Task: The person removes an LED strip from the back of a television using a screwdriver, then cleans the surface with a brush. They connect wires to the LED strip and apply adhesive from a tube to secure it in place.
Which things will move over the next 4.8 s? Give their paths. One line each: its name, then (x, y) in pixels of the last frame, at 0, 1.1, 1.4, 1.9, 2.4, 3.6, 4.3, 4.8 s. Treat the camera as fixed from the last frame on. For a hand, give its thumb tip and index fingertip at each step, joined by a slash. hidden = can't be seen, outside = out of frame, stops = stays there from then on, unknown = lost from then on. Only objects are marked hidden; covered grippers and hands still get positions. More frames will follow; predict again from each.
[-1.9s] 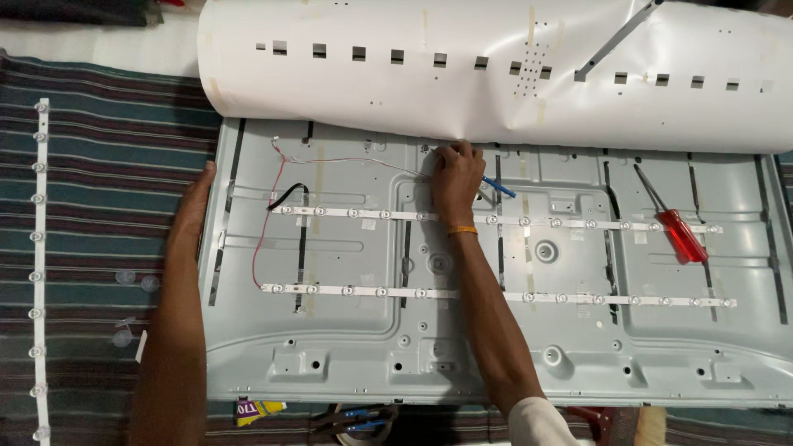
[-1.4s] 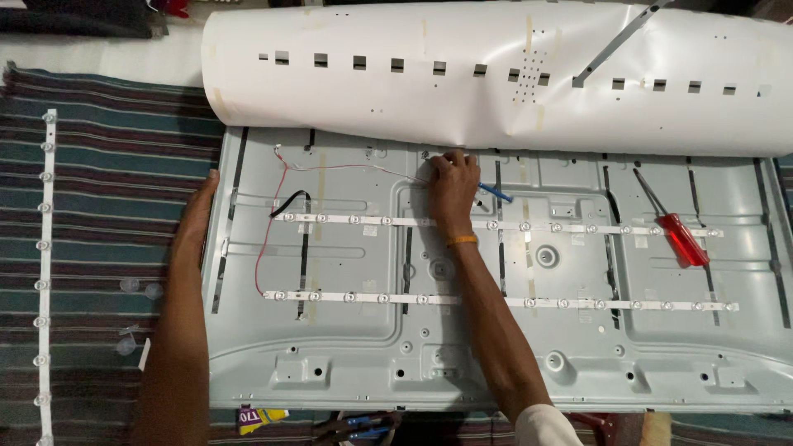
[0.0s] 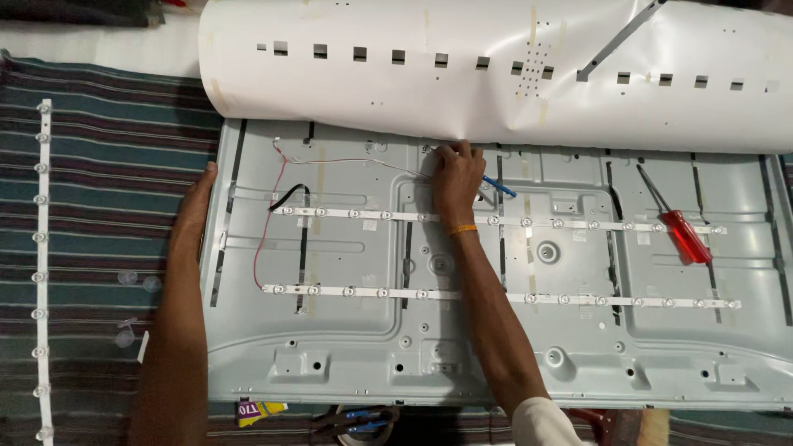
blue-handled craft knife: (488, 180) (486, 182) (486, 180) (484, 182) (484, 178) (485, 182) (499, 207) (537, 363)
left hand: (217, 158)/(228, 166) (217, 159)/(227, 169) (217, 160)/(227, 168) (217, 158)/(229, 166) (216, 159)/(230, 166) (217, 159)/(231, 168) (209, 153)/(214, 160) (429, 303)/(431, 277)
right hand: (442, 159)/(435, 151) (439, 158)/(434, 150) (438, 158)/(433, 151) (438, 158)/(432, 150) (438, 158)/(431, 149) (440, 163)/(434, 154) (452, 173)/(449, 162) (462, 308)/(463, 296)

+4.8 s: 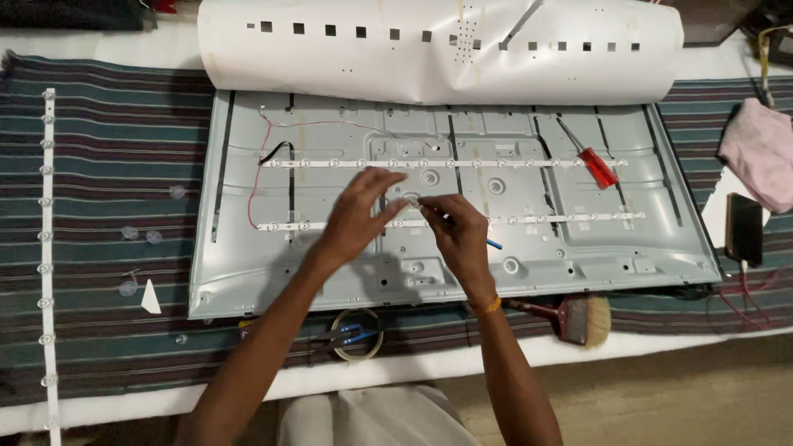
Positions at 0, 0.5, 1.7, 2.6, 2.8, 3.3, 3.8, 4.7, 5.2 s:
blue-handled craft knife: (489, 243) (461, 296) (560, 152) (552, 145) (552, 146) stops
left hand: (399, 203)/(399, 184) (439, 279)/(429, 278) (483, 149)/(480, 140) (496, 152)/(497, 130) stops
right hand: (427, 210)/(426, 201) (449, 295)/(448, 282) (518, 135)/(513, 127) (506, 130)/(505, 124) stops

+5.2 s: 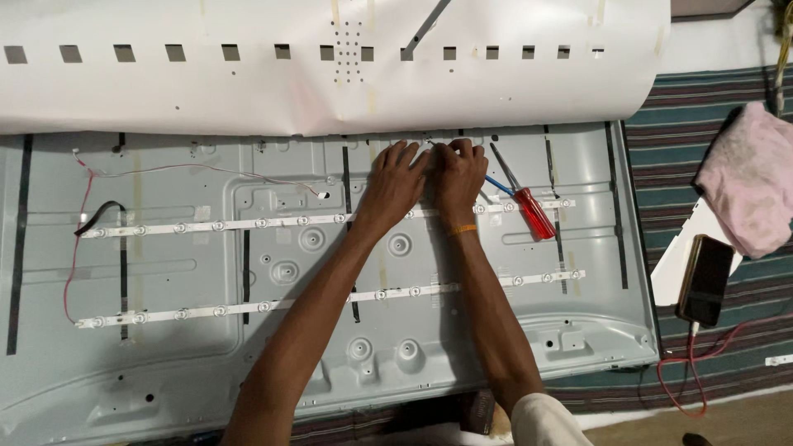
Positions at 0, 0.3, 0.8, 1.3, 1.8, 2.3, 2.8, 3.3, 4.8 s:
blue-handled craft knife: (489, 178) (489, 182) (487, 180) (485, 179) (489, 179) (565, 196) (561, 197) (556, 184) (549, 188)
right hand: (439, 156)/(437, 146) (441, 159)/(438, 147) (438, 155)/(436, 146) (437, 154)/(435, 143) (442, 159)/(437, 145) (525, 150)/(523, 142) (518, 156)/(517, 146) (507, 154)/(503, 145) (506, 157)/(501, 145)

